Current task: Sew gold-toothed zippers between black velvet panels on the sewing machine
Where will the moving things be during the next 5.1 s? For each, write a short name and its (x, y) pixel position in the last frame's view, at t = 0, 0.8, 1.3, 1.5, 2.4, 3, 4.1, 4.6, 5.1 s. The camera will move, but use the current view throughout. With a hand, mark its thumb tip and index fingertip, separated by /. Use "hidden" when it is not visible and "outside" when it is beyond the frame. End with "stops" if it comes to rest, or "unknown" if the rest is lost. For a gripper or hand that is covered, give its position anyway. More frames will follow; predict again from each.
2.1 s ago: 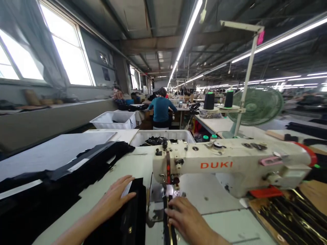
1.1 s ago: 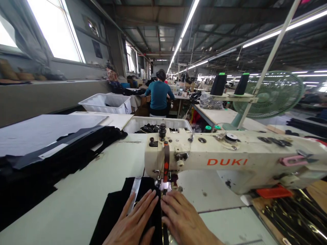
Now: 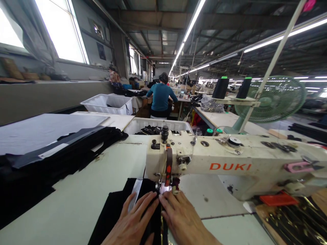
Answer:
gold-toothed black zipper: (163, 229) (163, 220) (164, 225) (164, 238) (169, 235) outside outside (162, 216) (163, 216)
black velvet panel with white label and gold emblem: (130, 218) (131, 212) (129, 216) (125, 234) (126, 227) outside (125, 240) (127, 229) (129, 219)
left hand: (143, 227)/(161, 201) (145, 219)/(160, 194) (150, 215)/(163, 192) outside/(165, 230) outside outside outside unknown
right hand: (161, 211)/(158, 195) (166, 203)/(159, 193) (169, 203)/(160, 191) (182, 242)/(167, 226) outside outside outside/(161, 236) (161, 220)/(157, 209) (171, 195)/(167, 188)

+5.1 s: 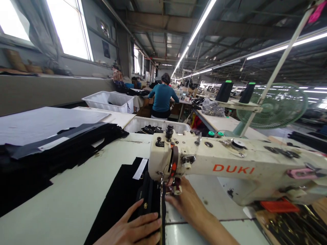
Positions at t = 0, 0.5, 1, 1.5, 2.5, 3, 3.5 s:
gold-toothed black zipper: (162, 216) (161, 228) (159, 234) (161, 225) (160, 208) (160, 200) (161, 190)
black velvet panel with white label and gold emblem: (128, 218) (130, 210) (129, 223) (127, 217) (130, 188) (133, 181) (132, 175)
right hand: (170, 195)/(167, 188) (169, 185)/(166, 186) (169, 190)/(166, 185) (171, 195)/(167, 187) (169, 211)/(156, 205) (168, 215)/(155, 208) (169, 206)/(157, 196)

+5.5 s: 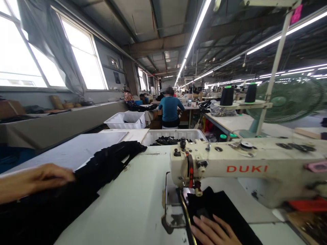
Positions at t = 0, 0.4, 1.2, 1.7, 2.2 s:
gold-toothed black zipper: hidden (188, 229) outside outside (189, 235)
black velvet panel with white label and gold emblem: hidden (227, 230) outside (226, 240) (226, 240)
plain black velvet panel: hidden (127, 232) (143, 239) outside (160, 233)

